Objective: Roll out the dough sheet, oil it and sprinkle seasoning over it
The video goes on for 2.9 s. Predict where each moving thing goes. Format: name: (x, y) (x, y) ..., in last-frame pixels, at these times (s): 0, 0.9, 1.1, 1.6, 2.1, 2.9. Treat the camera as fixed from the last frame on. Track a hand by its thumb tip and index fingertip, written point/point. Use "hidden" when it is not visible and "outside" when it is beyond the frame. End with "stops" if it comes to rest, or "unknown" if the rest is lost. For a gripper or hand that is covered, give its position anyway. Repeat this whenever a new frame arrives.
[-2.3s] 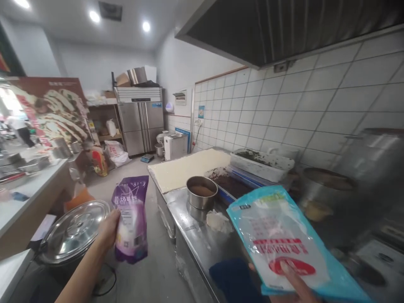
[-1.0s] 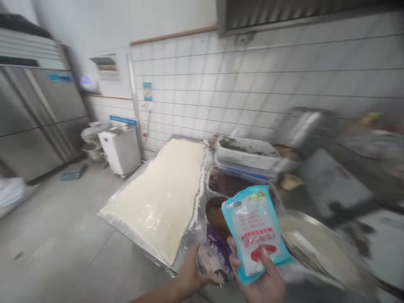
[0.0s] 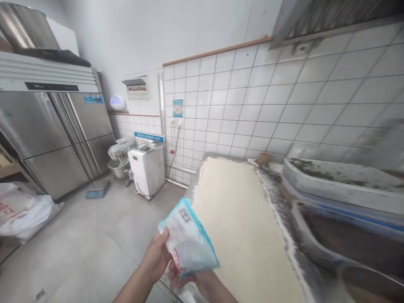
turquoise-edged bag with red label: (188, 240) (160, 161) (172, 151) (203, 154) (234, 159) (241, 166)
right hand: (182, 246)/(173, 260) (172, 157)/(172, 157) (185, 155)/(184, 155) (205, 164)/(205, 161) (235, 172)/(235, 172) (232, 171)/(235, 172)

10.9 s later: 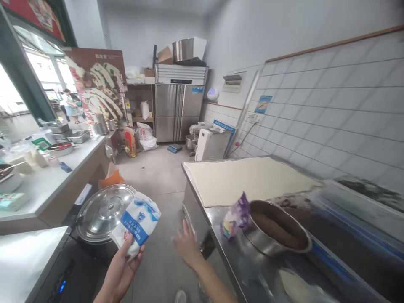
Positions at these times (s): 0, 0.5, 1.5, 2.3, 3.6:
white bag with dark blue band: (136, 223) (158, 158) (181, 131) (203, 128) (254, 154)
left hand: (135, 235)/(133, 233) (157, 160)/(154, 161) (179, 127)/(179, 129) (201, 124)/(203, 126) (254, 148)/(257, 152)

